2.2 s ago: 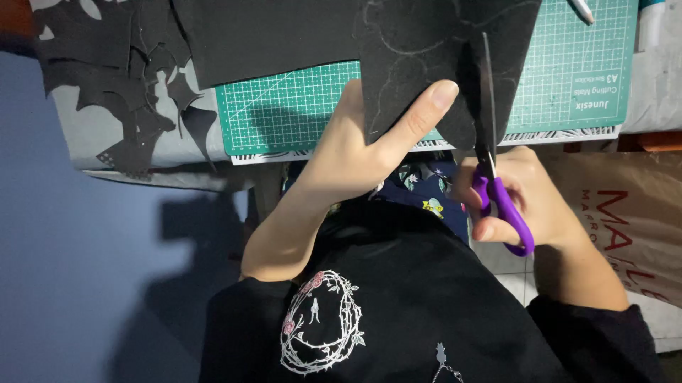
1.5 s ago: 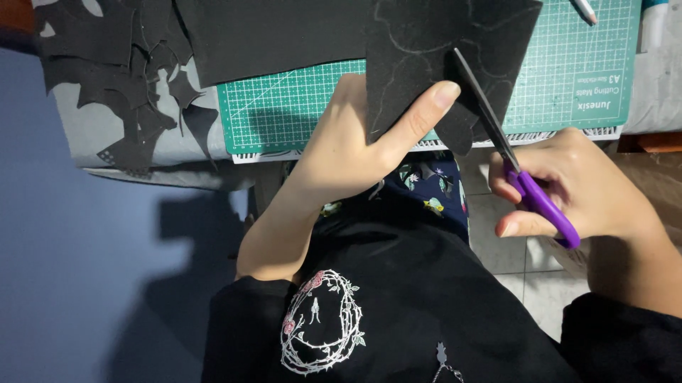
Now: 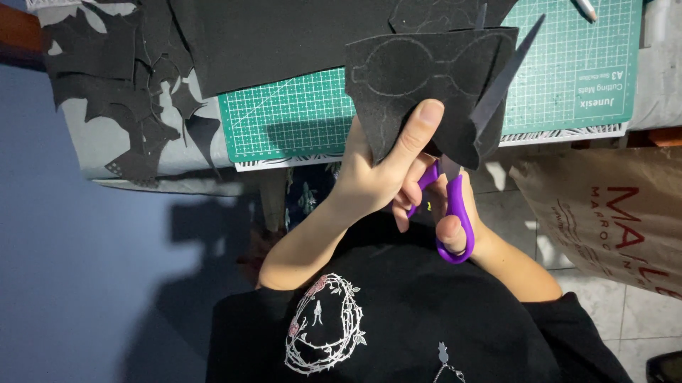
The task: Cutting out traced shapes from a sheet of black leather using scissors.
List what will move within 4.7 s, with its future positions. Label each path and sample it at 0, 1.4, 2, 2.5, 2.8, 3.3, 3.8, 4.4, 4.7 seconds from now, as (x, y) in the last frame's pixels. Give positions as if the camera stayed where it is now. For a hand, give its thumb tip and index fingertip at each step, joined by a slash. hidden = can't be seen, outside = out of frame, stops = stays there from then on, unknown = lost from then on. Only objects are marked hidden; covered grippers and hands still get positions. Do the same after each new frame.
purple-handled scissors: (453, 165) (467, 208) (499, 199) (464, 156) (457, 186) (489, 168) (475, 197) (500, 171) (477, 147)
small black leather piece with traced rounded shapes: (432, 85) (435, 45) (436, 41) (455, 40) (441, 47) (457, 46) (429, 40) (458, 48) (460, 49)
left hand: (431, 119)/(435, 140) (418, 57)/(419, 89) (413, 38)/(428, 33) (446, 72)/(444, 84) (418, 58)/(426, 91) (436, 59)/(430, 82) (405, 37)/(409, 73) (433, 57)/(421, 100) (445, 87)/(445, 104)
right hand: (456, 230)/(417, 203) (494, 289)/(450, 255) (554, 277)/(481, 249) (477, 236)/(431, 205) (490, 263)/(432, 231) (551, 243)/(464, 224) (516, 266)/(464, 242) (552, 252)/(482, 226) (481, 223)/(445, 192)

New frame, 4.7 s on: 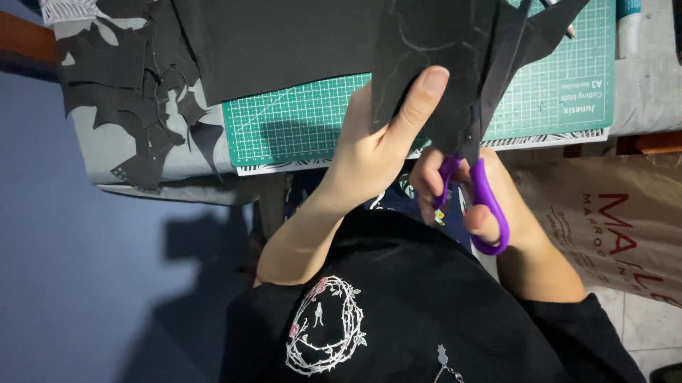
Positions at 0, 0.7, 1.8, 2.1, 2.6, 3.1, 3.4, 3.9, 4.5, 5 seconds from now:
purple-handled scissors: (470, 147) (468, 149) (491, 149) (479, 139) (483, 138) (499, 145) (507, 148) (497, 139) (480, 139) (499, 124)
small black leather piece with traced rounded shapes: (450, 53) (453, 56) (468, 52) (462, 51) (460, 51) (465, 49) (472, 49) (471, 42) (475, 30) (503, 34)
left hand: (437, 89)/(438, 107) (431, 93)/(426, 111) (448, 81)/(443, 96) (453, 104)/(449, 122) (451, 97)/(439, 100) (450, 98)/(438, 96) (454, 102)/(432, 104) (450, 84)/(440, 93) (442, 44)/(434, 16) (470, 62)/(456, 55)
right hand: (474, 219)/(440, 192) (465, 231)/(435, 193) (481, 233)/(481, 205) (457, 211)/(447, 184) (468, 220)/(462, 188) (479, 230)/(488, 195) (491, 239)/(502, 200) (468, 227)/(481, 200) (468, 226)/(462, 193) (485, 216)/(469, 178)

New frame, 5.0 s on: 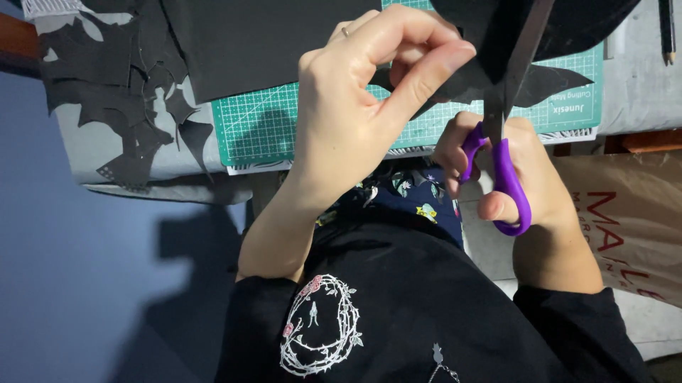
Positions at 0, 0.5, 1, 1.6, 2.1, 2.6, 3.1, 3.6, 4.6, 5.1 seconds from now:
purple-handled scissors: (496, 122) (507, 128) (526, 134) (525, 123) (531, 121) (542, 122) (544, 123) (482, 131) (455, 149) (455, 150)
small black leather piece with traced rounded shapes: (501, 32) (494, 34) (527, 34) (500, 50) (491, 57) (508, 48) (518, 42) (510, 39) (463, 62) (461, 62)
left hand: (467, 60)/(454, 53) (465, 66)/(450, 60) (469, 66)/(457, 59) (475, 87)/(474, 75) (471, 76)/(466, 74) (467, 80)/(473, 78) (467, 82)/(472, 73) (450, 80)/(444, 87) (442, 110)/(444, 122) (442, 112)/(442, 124)
right hand: (482, 214)/(465, 177) (490, 223)/(494, 187) (498, 226)/(527, 189) (511, 226)/(516, 171) (515, 213)/(536, 170) (533, 209)/(561, 169) (540, 207)/(568, 170) (495, 220)/(480, 188) (442, 220)/(430, 187) (434, 216)/(432, 193)

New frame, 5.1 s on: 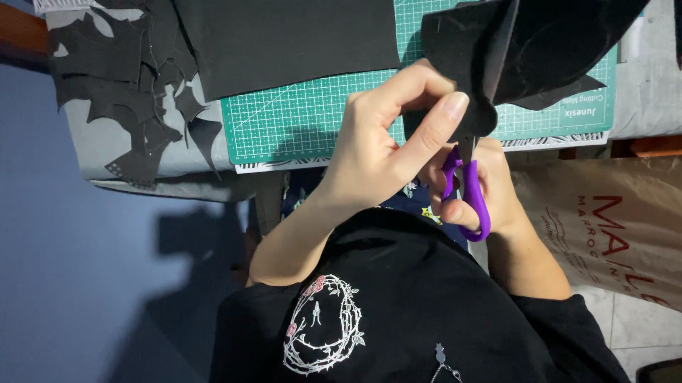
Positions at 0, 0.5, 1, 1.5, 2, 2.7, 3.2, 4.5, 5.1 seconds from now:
purple-handled scissors: (467, 149) (459, 167) (463, 152) (466, 153) (468, 172) (485, 185) (501, 173) (509, 135) (528, 137)
small black leather piece with traced rounded shapes: (480, 59) (490, 66) (497, 74) (495, 75) (492, 80) (498, 81) (499, 83) (507, 75) (516, 71)
left hand: (459, 110)/(457, 122) (468, 78)/(466, 91) (458, 113)/(466, 74) (458, 110)/(473, 78) (457, 105)/(477, 91) (468, 103)/(482, 86) (468, 101)/(481, 96) (486, 84)/(466, 109) (492, 84)/(484, 89)
right hand: (445, 215)/(441, 193) (443, 214)/(427, 175) (454, 227)/(410, 195) (462, 228)/(420, 198) (457, 223)/(426, 173) (493, 228)/(440, 188) (498, 234)/(466, 203) (500, 218)/(465, 178) (507, 228)/(500, 196)

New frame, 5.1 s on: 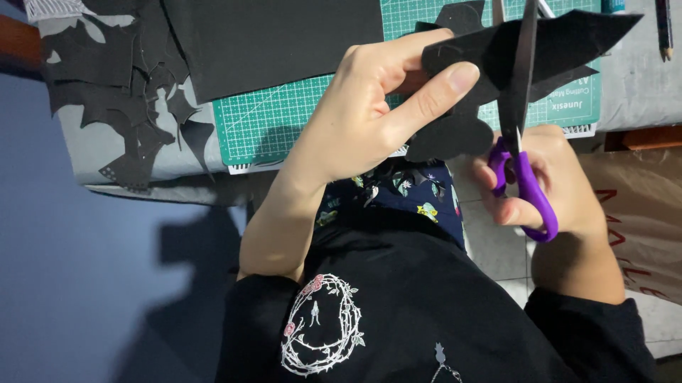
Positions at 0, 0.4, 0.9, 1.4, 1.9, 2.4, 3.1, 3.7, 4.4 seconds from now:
purple-handled scissors: (514, 133) (523, 141) (499, 129) (505, 131) (522, 138) (543, 144) (524, 146) (475, 134) (492, 138)
small black leather piece with traced rounded shapes: (492, 69) (490, 73) (501, 46) (500, 54) (497, 58) (495, 67) stops
left hand: (469, 83)/(464, 88) (468, 80)/(452, 96) (480, 74)/(472, 95) (479, 83)/(473, 83) (476, 89)/(448, 99) (481, 93)/(454, 102) (483, 84)/(449, 92) (481, 89)/(461, 104) (478, 89)/(456, 98)
right hand: (495, 224)/(489, 192) (505, 237)/(512, 195) (466, 204)/(463, 184) (487, 214)/(477, 184) (501, 234)/(511, 190) (530, 236)/(560, 199) (515, 230)/(528, 200) (474, 201)/(424, 131) (481, 214)/(462, 193)

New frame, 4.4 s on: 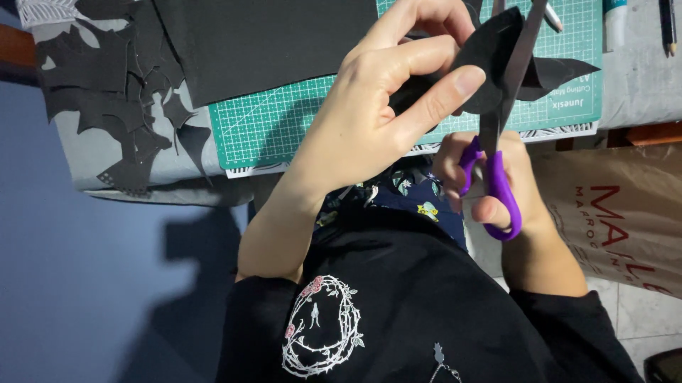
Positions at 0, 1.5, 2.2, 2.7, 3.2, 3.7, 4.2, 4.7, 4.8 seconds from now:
purple-handled scissors: (490, 134) (503, 137) (472, 140) (489, 136) (506, 132) (557, 108) (567, 122) (565, 130) (560, 131)
small black leather piece with traced rounded shapes: (490, 64) (489, 89) (482, 89) (476, 94) (468, 94) hidden hidden hidden hidden
long jagged black leather piece with tracings: (549, 77) (549, 77) (549, 77) (549, 77) (549, 77) (549, 77) (549, 77) (422, 82) (427, 81)
left hand: (475, 84)/(453, 94) (480, 80)/(461, 96) (470, 85)/(463, 94) (468, 81)/(457, 96) (463, 79)/(447, 94) outside outside (319, 125)/(292, 56) (322, 129)/(299, 78)
right hand: (480, 211)/(461, 190) (492, 229)/(493, 197) (465, 209)/(432, 181) (475, 207)/(464, 192) (478, 212)/(504, 195) (515, 150)/(512, 155) (522, 159)/(517, 164) (525, 161)/(519, 170) (519, 163)/(514, 171)

